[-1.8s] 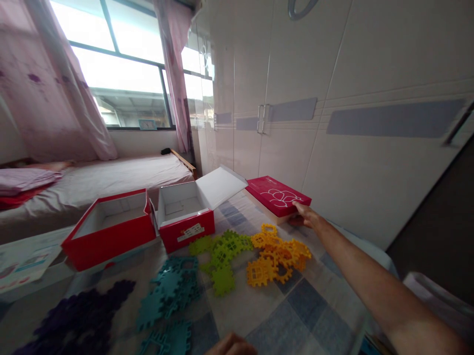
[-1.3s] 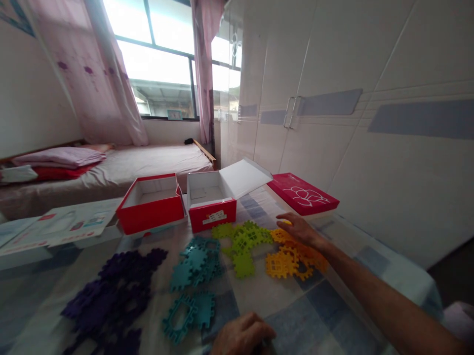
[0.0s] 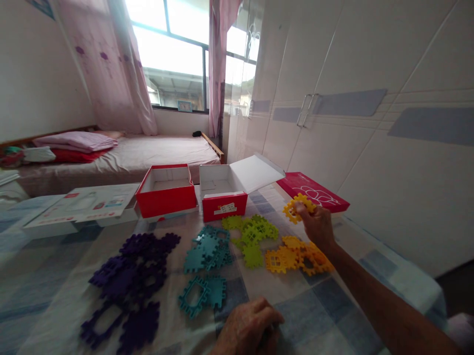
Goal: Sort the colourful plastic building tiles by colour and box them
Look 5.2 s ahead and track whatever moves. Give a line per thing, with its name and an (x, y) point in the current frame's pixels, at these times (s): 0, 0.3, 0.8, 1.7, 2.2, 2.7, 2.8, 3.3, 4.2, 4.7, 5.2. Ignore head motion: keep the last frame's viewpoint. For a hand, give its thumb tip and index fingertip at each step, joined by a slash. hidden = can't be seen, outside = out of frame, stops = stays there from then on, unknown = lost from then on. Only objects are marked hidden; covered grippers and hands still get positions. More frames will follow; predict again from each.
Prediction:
handful of yellow tiles: (298, 208) (242, 168) (214, 187) (214, 187) (214, 187) hidden hidden hidden hidden hidden hidden
yellow frame tile: hidden hidden (231, 226) (231, 226) (231, 226) (231, 226) (229, 224) (234, 198) hidden hidden hidden
handful of yellow tiles: (298, 250) (298, 250) (298, 250) (299, 239) (274, 192) (216, 187) (216, 187) hidden hidden hidden hidden
handful of yellow tiles: hidden hidden hidden (280, 245) (280, 245) (280, 245) (280, 245) (280, 245) (289, 249) (298, 233) (256, 209)
right hand: (294, 202)/(300, 218) (240, 161)/(239, 172) (285, 218)/(285, 206) (307, 250)/(302, 240) (275, 177)/(272, 176) (230, 214)/(230, 210) (228, 231)/(230, 221) (228, 203)/(232, 189) (283, 262)/(278, 235) (292, 236)/(292, 222) unknown

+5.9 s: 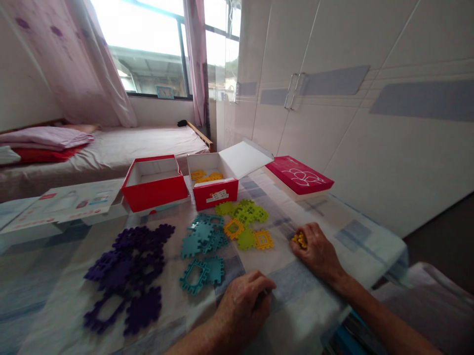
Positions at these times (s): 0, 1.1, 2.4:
small bunch of yellow tiles: (300, 240) (233, 230) (198, 176)
right hand: (294, 239)/(296, 234) (236, 232)/(236, 221) unknown

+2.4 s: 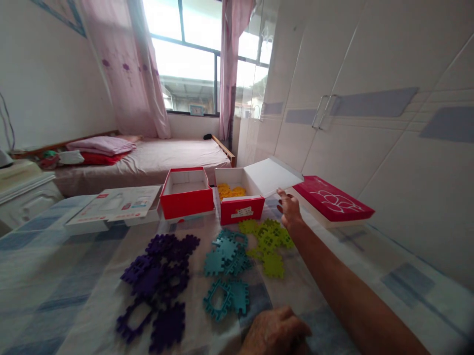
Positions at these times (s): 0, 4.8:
left hand: (298, 349)/(309, 336) (303, 330)/(310, 341)

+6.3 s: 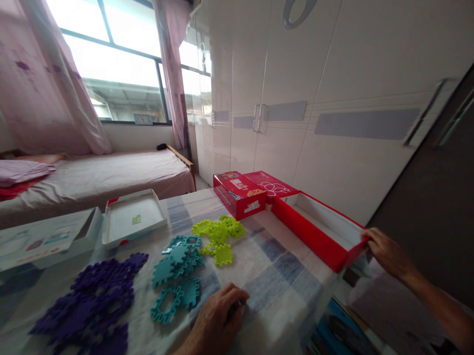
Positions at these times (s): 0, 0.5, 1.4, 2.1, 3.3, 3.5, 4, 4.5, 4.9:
plain red shoebox with white interior: (320, 228) (310, 221) (316, 218) stops
handful of lime green tiles: (227, 229) (227, 229) (227, 229) (227, 229) (219, 227) (220, 228) (262, 201) (305, 207) (296, 208)
right hand: (366, 242)/(361, 242) (354, 230)/(349, 231) (360, 231)/(347, 221) (247, 212)/(249, 216) (219, 233)/(221, 221) (220, 233)/(223, 221) (263, 196)/(268, 191) (301, 192)/(304, 188) (252, 239)/(253, 230)

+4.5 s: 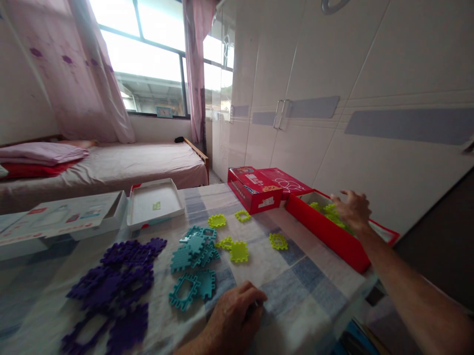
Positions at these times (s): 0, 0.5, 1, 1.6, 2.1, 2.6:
small bunch of lime green tiles: (278, 241) (274, 235) (235, 216) (215, 220) (226, 215) hidden
right hand: (327, 196)/(331, 192) (269, 239)/(270, 229) (233, 219)/(236, 211) (222, 229)/(212, 215) (229, 224)/(231, 213) unknown

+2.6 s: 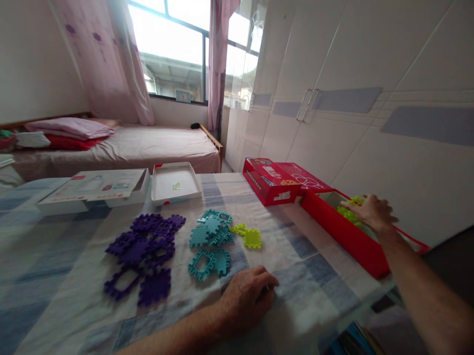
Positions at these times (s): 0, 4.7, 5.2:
white shoebox lid with red and teal pattern: (176, 183) (364, 222) (365, 222)

